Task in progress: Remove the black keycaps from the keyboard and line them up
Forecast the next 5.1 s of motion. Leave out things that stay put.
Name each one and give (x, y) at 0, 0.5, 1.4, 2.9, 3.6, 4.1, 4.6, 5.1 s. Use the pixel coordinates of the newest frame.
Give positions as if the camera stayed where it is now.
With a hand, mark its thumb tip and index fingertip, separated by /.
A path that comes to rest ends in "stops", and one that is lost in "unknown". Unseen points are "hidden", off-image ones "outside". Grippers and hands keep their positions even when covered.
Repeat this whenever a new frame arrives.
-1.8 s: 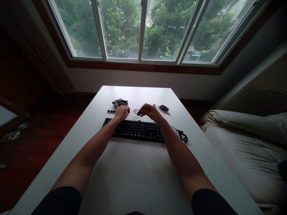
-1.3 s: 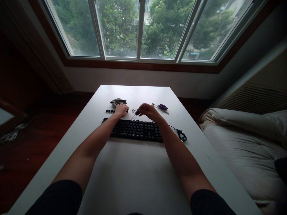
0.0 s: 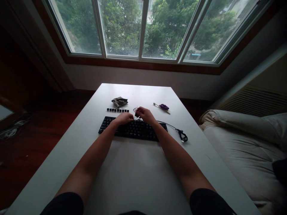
wire keycap puller with black handle: (137, 114) (137, 115) (139, 113) (144, 114) (172, 110) (145, 112) (140, 113) (138, 116)
black keycap: hidden (135, 120) (134, 117) (130, 111) stops
left hand: (133, 120)/(134, 120) (132, 120)/(133, 120) (133, 119)/(136, 117) (131, 112)/(131, 110) (132, 112)/(133, 110) (136, 121)/(137, 121) (134, 133)/(137, 120) (133, 132)/(135, 120)
right hand: (136, 112)/(136, 113) (136, 116)/(135, 116) (140, 112)/(140, 111) (144, 111)/(143, 110) (172, 101)/(166, 105) (145, 109)/(144, 107) (140, 112)/(139, 111) (137, 116)/(136, 115)

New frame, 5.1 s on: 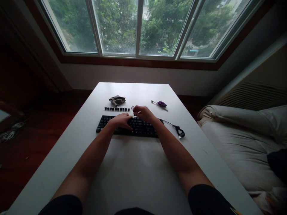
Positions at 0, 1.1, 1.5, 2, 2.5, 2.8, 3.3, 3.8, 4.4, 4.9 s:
wire keycap puller with black handle: (135, 113) (136, 113) (137, 113) (139, 113) (140, 110) (142, 109) (143, 111) (144, 107) stops
black keycap: (136, 118) (135, 118) (135, 118) (135, 116) (136, 115) (137, 115) (136, 114) (129, 109) stops
left hand: (131, 130)/(133, 118) (134, 119)/(135, 118) (134, 119)/(135, 119) (134, 119)/(136, 118) (136, 114)/(138, 116) (137, 112)/(139, 117) (138, 111)/(138, 116) (131, 106)/(131, 106) (131, 111)/(133, 109) (131, 111)/(132, 108)
right hand: (135, 114)/(133, 113) (136, 112)/(136, 113) (139, 114)/(137, 114) (140, 112)/(139, 112) (142, 108)/(141, 107) (145, 107)/(143, 106) (146, 107)/(144, 107) (147, 105)/(146, 104) stops

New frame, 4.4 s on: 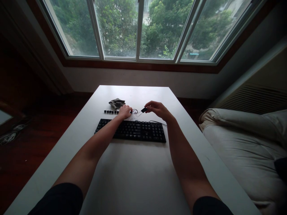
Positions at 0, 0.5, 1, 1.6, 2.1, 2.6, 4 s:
wire keycap puller with black handle: (143, 110) (143, 111) (142, 112) (142, 114) (140, 115) (138, 115) (137, 116)
left hand: (131, 114)/(132, 112) (130, 114)/(132, 112) (132, 114)/(132, 112) (131, 114)/(132, 111) (132, 113)/(132, 111) (134, 121)/(136, 120) (133, 123)/(135, 122)
right hand: (147, 108)/(145, 107) (146, 109)/(145, 108) (143, 110)/(142, 110) (141, 112)/(141, 112) (141, 113)/(139, 112) (138, 114)/(137, 113) (139, 117)/(135, 117)

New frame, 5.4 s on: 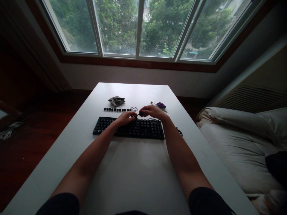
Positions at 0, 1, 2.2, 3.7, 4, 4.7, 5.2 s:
black keycap: (136, 117) (135, 119) (133, 110) stops
left hand: (135, 118)/(138, 116) (136, 114)/(136, 120) (133, 112)/(135, 109) (133, 111)/(136, 109) (133, 111)/(136, 109) (135, 115)/(136, 115) (134, 119)/(135, 119)
right hand: (141, 112)/(139, 112) (145, 113)/(141, 114) (146, 108)/(144, 108) (147, 111)/(145, 109) (146, 111)/(145, 109) (140, 111)/(140, 111) (139, 111)/(138, 111)

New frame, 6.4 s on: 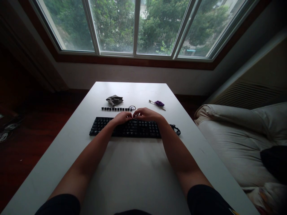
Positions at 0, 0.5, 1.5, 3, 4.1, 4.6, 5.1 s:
wire keycap puller with black handle: (136, 115) (137, 115) (140, 115) (143, 114) (146, 112) stops
black keycap: (136, 119) (135, 119) (135, 117) (138, 117) (134, 108) stops
left hand: (132, 119)/(132, 119) (131, 119)/(132, 119) (131, 119)/(132, 119) (138, 118)/(140, 118) (134, 110)/(135, 109) stops
right hand: (138, 118)/(134, 118) (137, 118)/(137, 117) (138, 117)/(137, 117) (143, 115)/(140, 114) (148, 113)/(143, 112) stops

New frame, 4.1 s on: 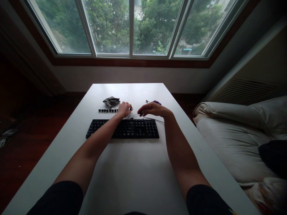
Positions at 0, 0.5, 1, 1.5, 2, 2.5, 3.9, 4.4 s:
left hand: (131, 111)/(132, 110) (131, 111)/(132, 109) (132, 111)/(132, 109) (130, 115)/(132, 113) (133, 122)/(134, 121) (133, 126)/(134, 120) (135, 124)/(136, 118) (135, 118)/(138, 118)
right hand: (142, 114)/(138, 113) (142, 113)/(138, 113) (142, 113)/(138, 113) (139, 113)/(138, 111) (138, 114)/(137, 110) (135, 113)/(136, 112) (142, 112)/(142, 113) (141, 113)/(141, 113)

